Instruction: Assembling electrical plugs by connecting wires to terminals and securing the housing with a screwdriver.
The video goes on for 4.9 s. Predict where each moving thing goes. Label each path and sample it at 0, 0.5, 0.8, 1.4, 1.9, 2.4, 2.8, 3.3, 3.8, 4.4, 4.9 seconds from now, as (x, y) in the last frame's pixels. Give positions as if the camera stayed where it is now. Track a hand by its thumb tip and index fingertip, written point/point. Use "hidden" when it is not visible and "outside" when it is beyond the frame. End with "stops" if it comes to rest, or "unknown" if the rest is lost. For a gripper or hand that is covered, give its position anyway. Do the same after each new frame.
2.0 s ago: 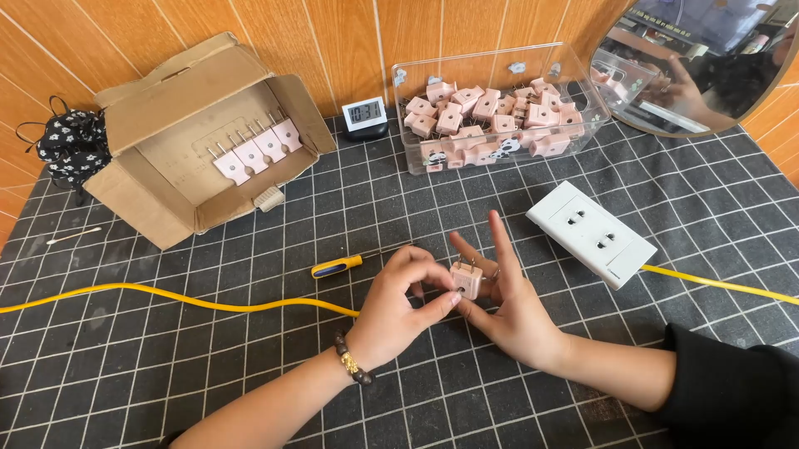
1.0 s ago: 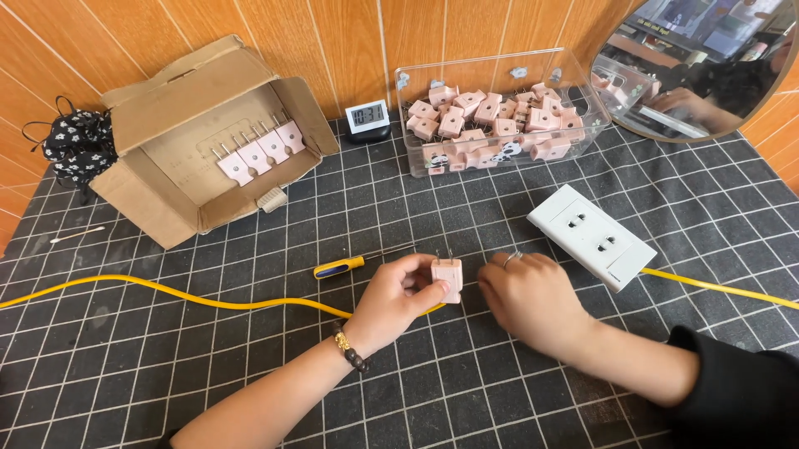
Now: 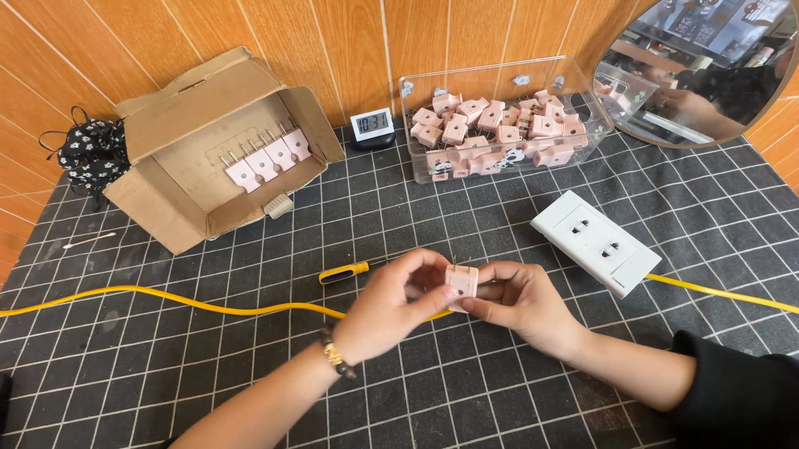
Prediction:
pink plug on yellow cable: (461, 283) (473, 268) (471, 268) (468, 270) (460, 275) (462, 270) (462, 271) (462, 268) stops
yellow and blue screwdriver: (355, 269) (355, 262) (368, 229) (395, 293) (407, 304) (412, 303) (421, 308) (413, 302) (417, 300) (410, 296) (405, 297)
left hand: (454, 293)/(454, 269) (346, 279)/(356, 257) (373, 233)/(385, 216) (415, 291)/(413, 290) (425, 320)/(415, 293) (403, 314)/(423, 289) (418, 308)/(451, 291) (440, 308)/(414, 278) (427, 305)/(443, 302) (429, 313)/(423, 286) (431, 307)/(421, 306)
right hand: (458, 307)/(456, 292) (468, 280)/(467, 274) (467, 277)/(466, 275) (468, 282)/(470, 276) (460, 294)/(465, 283) (463, 287)/(468, 280) (462, 286)/(467, 278) (463, 284)/(466, 277) (463, 282)/(465, 275) (463, 281)/(462, 274) (461, 280)/(458, 274)

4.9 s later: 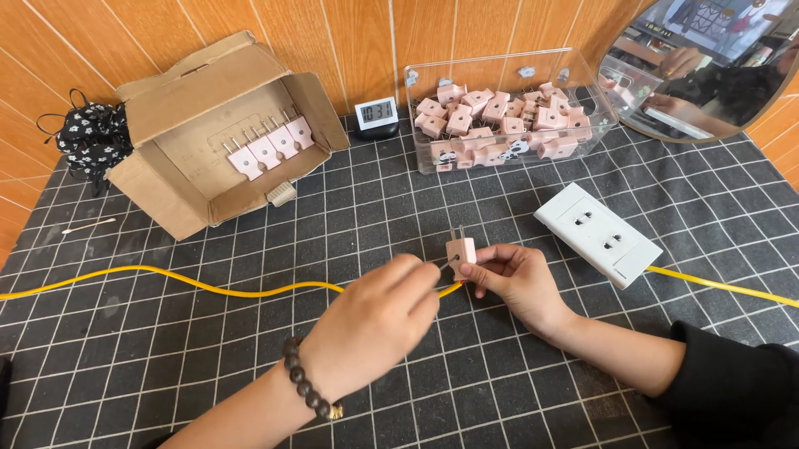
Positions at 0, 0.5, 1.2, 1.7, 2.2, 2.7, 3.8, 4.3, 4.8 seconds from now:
pink plug on yellow cable: (461, 257) (469, 256) (469, 288) (446, 283) (448, 281) (445, 289) stops
yellow and blue screwdriver: (412, 286) (367, 238) stops
white power socket with yellow cord: (599, 233) (599, 233) (599, 233) (591, 232) (467, 297) stops
left hand: (436, 297)/(426, 295) (369, 247)/(373, 232) (465, 302)/(477, 265) (450, 288)/(441, 274) (463, 292)/(450, 271) (448, 322)/(448, 264) (452, 329)/(437, 248) stops
right hand: (464, 271)/(461, 265) (464, 274)/(467, 260) (481, 283)/(458, 291) (556, 263)/(608, 242) (463, 339)/(461, 261) (475, 337)/(462, 255) (476, 337)/(474, 240) stops

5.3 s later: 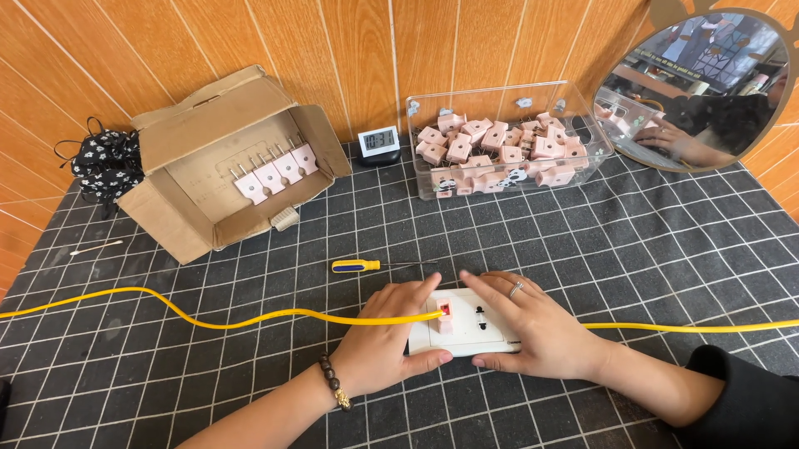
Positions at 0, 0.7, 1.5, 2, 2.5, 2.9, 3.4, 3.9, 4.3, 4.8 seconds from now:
pink plug on yellow cable: (443, 316) (443, 316) (443, 316) (443, 316) (443, 316) (443, 316) (443, 315) (470, 314) (486, 309) (484, 312)
left hand: (448, 357)/(439, 280) (448, 354)/(443, 287) (448, 355)/(442, 286) (449, 356)/(441, 285) (449, 357)/(439, 280) (448, 355)/(442, 291) (448, 338)/(442, 299) (477, 328)/(474, 300) (491, 322)/(477, 305) (447, 357)/(443, 291)
right hand: (475, 365)/(466, 275) (474, 366)/(458, 289) (474, 366)/(463, 280) (474, 366)/(461, 283) (475, 367)/(469, 271) (473, 366)/(457, 291) (472, 366)/(470, 271) (473, 367)/(474, 266) stops

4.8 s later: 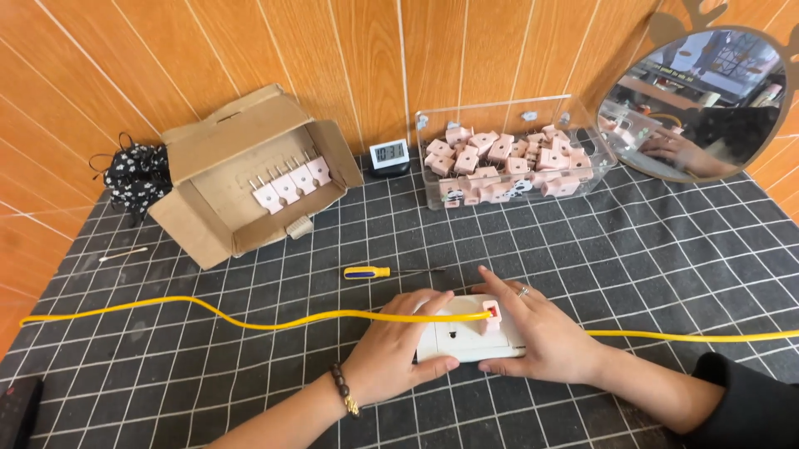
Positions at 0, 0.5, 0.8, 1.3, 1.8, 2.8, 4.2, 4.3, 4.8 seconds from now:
right hand: (482, 372)/(482, 271) (482, 365)/(481, 275) (481, 366)/(478, 275) (481, 363)/(470, 295) stops

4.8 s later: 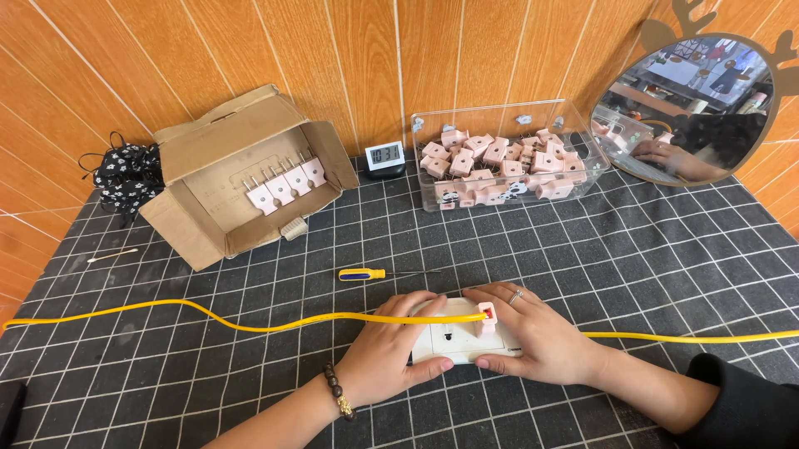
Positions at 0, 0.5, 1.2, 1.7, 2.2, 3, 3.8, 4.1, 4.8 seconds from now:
pink plug on yellow cable: (486, 318) (486, 318) (486, 318) (486, 318) (486, 318) (475, 368) (443, 318) (443, 319) (472, 344)
white power socket with yellow cord: (466, 331) (466, 331) (466, 331) (466, 331) (466, 331) (455, 344) (554, 272) (559, 265) (600, 257)
left hand: (451, 363)/(446, 299) (451, 362)/(446, 302) (451, 363)/(436, 285) (451, 362)/(437, 285) (452, 363)/(432, 282) (474, 419)/(497, 380) (459, 371)/(464, 316) (458, 369)/(466, 317) (476, 415)/(490, 348)
right hand: (476, 365)/(467, 297) (476, 364)/(466, 297) (477, 366)/(475, 277) (477, 366)/(474, 277) (478, 365)/(479, 273) (471, 381)/(465, 316) (475, 359)/(465, 294) (502, 297)/(502, 248) (495, 322)/(471, 364)

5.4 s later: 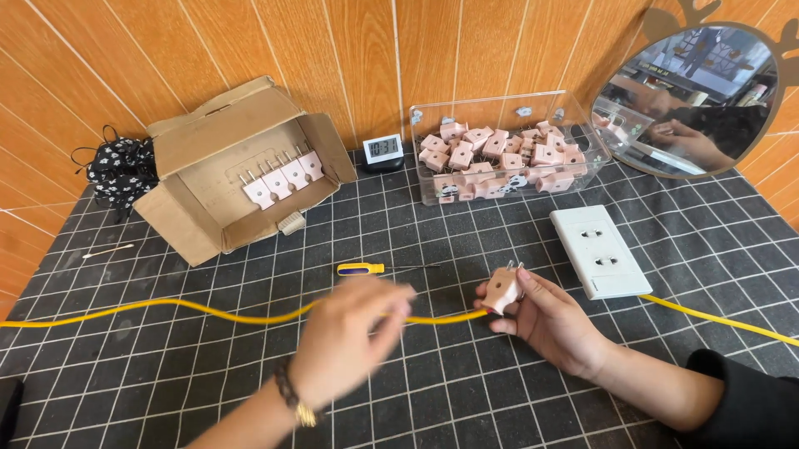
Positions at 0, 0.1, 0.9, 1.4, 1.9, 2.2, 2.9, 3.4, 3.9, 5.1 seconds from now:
pink plug on yellow cable: (502, 289) (503, 296) (494, 297) (491, 301) stops
yellow and blue screwdriver: (371, 268) (371, 268) (406, 312) (426, 314) (418, 306) (416, 309) (409, 310) stops
left hand: (405, 308)/(411, 302) (379, 284)/(382, 262) (412, 316)/(426, 297) (425, 330)/(449, 309) (412, 314)/(431, 302) (415, 316)/(429, 298) (418, 315)/(420, 293) (413, 314)/(426, 299) (408, 307)/(420, 304) (411, 313)/(417, 299)
right hand: (520, 272)/(489, 276) (520, 272)/(486, 281) (508, 277)/(470, 272) (502, 283)/(473, 280) (499, 289)/(478, 283) (500, 288)/(482, 282) (495, 299)/(484, 289) stops

